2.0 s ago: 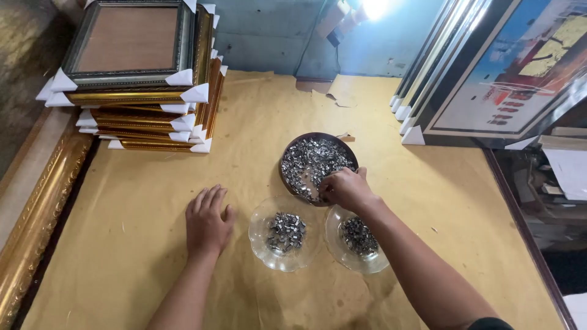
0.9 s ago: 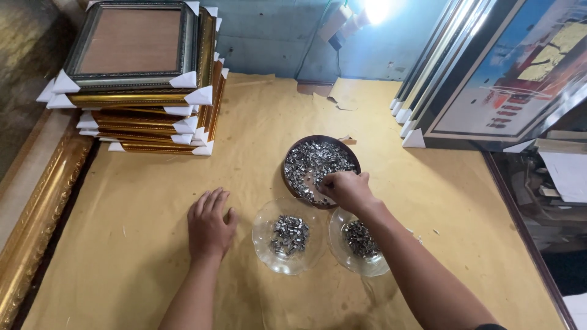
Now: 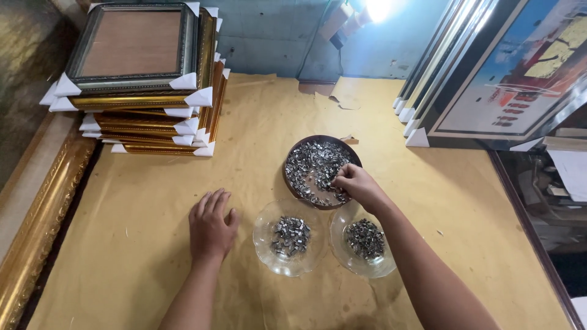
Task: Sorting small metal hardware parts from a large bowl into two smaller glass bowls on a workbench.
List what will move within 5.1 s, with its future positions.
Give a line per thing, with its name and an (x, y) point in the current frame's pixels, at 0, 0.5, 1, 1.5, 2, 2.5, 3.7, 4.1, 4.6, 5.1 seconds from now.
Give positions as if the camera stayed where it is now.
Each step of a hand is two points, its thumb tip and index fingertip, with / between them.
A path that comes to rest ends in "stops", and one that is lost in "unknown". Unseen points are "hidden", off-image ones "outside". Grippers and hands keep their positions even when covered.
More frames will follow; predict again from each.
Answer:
small silver metal clip: hidden hidden hidden hidden hidden hidden (313, 186) (317, 183) (303, 202) hidden
right hand: (334, 182)/(336, 181) (318, 199)/(320, 197) (326, 186)/(327, 180) (329, 198)/(325, 197) (322, 200)/(322, 198) (326, 191)/(326, 188) (312, 194)/(309, 192) (317, 188)/(317, 184) (323, 208)/(305, 203) (312, 195)/(315, 192)

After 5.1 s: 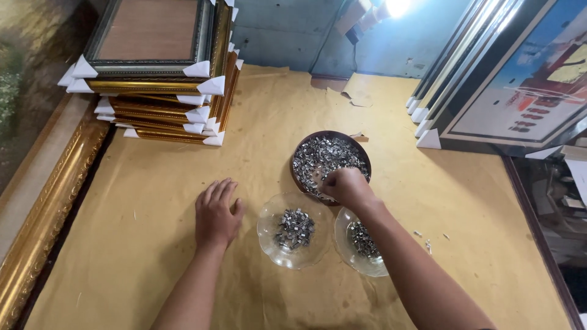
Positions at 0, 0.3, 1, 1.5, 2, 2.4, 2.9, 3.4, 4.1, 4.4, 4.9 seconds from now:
small silver metal clip: hidden hidden hidden (314, 185) (324, 174) (315, 185) hidden hidden hidden hidden hidden
pinch of small metal parts: hidden hidden hidden hidden hidden hidden hidden hidden (316, 181) (328, 162) (318, 174)
right hand: (318, 190)/(322, 187) (321, 191)/(323, 188) (335, 165)/(332, 163) (316, 189)/(316, 186) (323, 177)/(322, 173) (324, 196)/(316, 184) (328, 189)/(322, 188) (321, 186)/(323, 181) (316, 178)/(318, 177) (326, 166)/(328, 164) (319, 176)/(318, 173)

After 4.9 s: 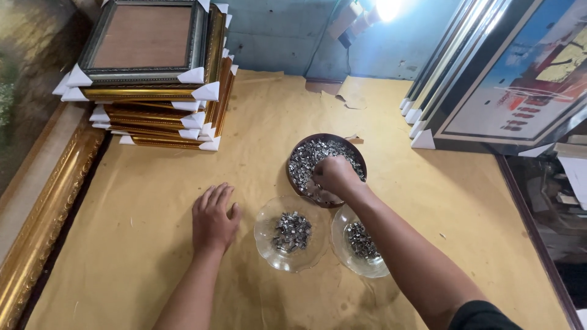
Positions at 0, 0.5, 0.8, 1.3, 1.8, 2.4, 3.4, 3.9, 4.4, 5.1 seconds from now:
pinch of small metal parts: (315, 176) (359, 209) hidden hidden hidden hidden hidden hidden hidden hidden
pinch of small metal parts: hidden hidden hidden hidden hidden (333, 175) (329, 191) (329, 193) (324, 191) (354, 187)
right hand: (315, 178)/(314, 176) (375, 211)/(357, 209) (376, 198)/(364, 192) (322, 195)/(323, 192) (322, 187)/(321, 184) (333, 180)/(332, 177) (329, 197)/(328, 194) (329, 194)/(327, 190) (324, 194)/(322, 192) (373, 191)/(359, 184)

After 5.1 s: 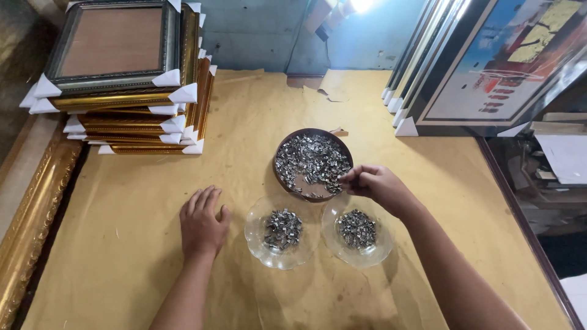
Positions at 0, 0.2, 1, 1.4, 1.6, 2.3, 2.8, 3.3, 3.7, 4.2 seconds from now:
pinch of small metal parts: hidden hidden hidden hidden (307, 172) (316, 173) (311, 162) (315, 175) (319, 178) (315, 165)
left hand: (224, 209)/(219, 191) (224, 209)/(218, 192) (241, 185)/(240, 184) (312, 181)/(317, 176) (306, 172)/(308, 170) (316, 180)/(316, 179) (311, 162)/(308, 164) (309, 181)/(318, 180) (322, 180)/(320, 181) (315, 170)/(320, 167)
right hand: (358, 183)/(345, 177) (388, 193)/(368, 184) (443, 191)/(443, 202) (450, 189)/(448, 206) stops

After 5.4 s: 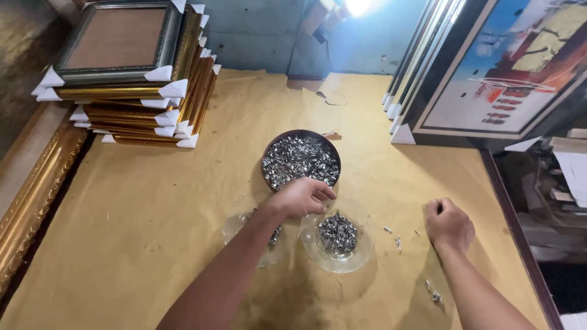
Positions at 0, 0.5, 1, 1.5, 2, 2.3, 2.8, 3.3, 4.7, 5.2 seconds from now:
small silver metal clip: hidden hidden hidden hidden hidden hidden (301, 179) (266, 184) hidden hidden
left hand: (323, 212)/(335, 200) (283, 170)/(296, 173) (292, 176)/(298, 182) (295, 191)/(302, 196) (299, 184)/(306, 186) (297, 185)/(297, 183) (299, 180)/(305, 181) (264, 187)/(267, 185) (289, 169)/(292, 169) (304, 176)/(309, 178)

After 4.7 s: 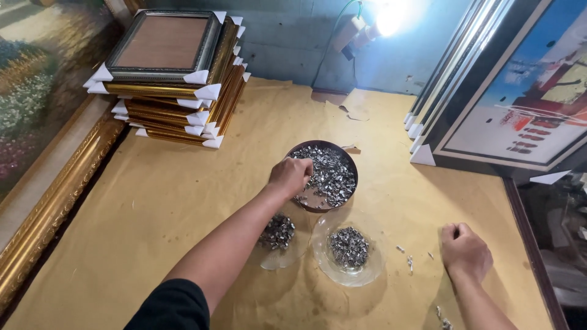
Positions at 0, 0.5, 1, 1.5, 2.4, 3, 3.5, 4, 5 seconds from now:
small silver metal clip: hidden hidden hidden hidden hidden (323, 194) (319, 189) (275, 216) hidden
left hand: (307, 177)/(309, 177) (320, 185)/(325, 187) (323, 184)/(319, 189) (318, 177)/(317, 177) (315, 187)/(312, 179) (320, 192)/(321, 199) (315, 188)/(320, 189) (264, 221)/(278, 215) (301, 192)/(305, 194)

